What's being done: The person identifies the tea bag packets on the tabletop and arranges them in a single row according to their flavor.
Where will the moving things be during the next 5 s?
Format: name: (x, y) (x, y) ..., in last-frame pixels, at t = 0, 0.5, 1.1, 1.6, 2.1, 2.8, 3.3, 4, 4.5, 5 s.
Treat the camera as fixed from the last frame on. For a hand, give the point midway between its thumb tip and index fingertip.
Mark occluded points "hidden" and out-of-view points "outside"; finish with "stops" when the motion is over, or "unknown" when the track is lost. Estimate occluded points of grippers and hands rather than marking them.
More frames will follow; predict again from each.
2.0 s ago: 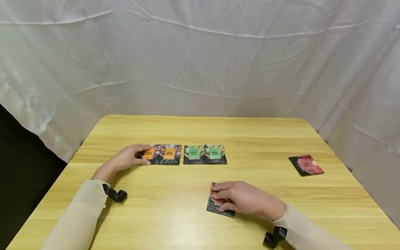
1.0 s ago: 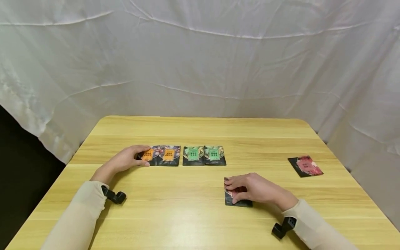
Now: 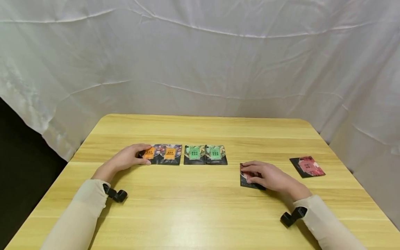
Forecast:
red and black tea packet: (252, 176) (253, 166) (248, 158) (246, 155) (245, 155) (240, 155) stops
right hand: (244, 175) (246, 163) (241, 155) (238, 153) (236, 154) (232, 155) (232, 155) (240, 154) (258, 155) (279, 158)

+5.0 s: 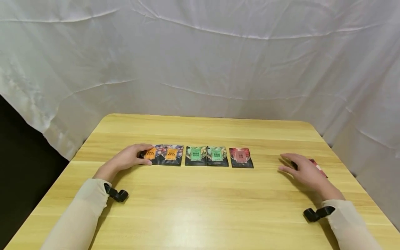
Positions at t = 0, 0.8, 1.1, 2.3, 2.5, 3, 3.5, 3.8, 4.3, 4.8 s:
red and black tea packet: (311, 168) (310, 169) (310, 169) (310, 169) (309, 169) (304, 167) (293, 163) (288, 160) (280, 158) (273, 157)
right hand: (281, 161) (300, 163) (304, 165) (302, 166) (300, 165) (296, 162) (285, 157) (279, 156) (272, 155) (264, 157)

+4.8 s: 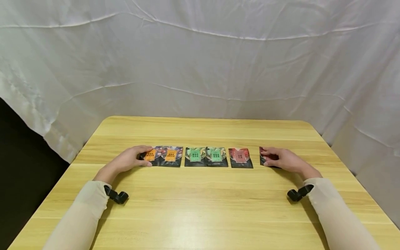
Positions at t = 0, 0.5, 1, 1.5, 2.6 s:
red and black tea packet: (272, 157) (266, 157) (263, 158) stops
right hand: (263, 157) (258, 157) (255, 158) stops

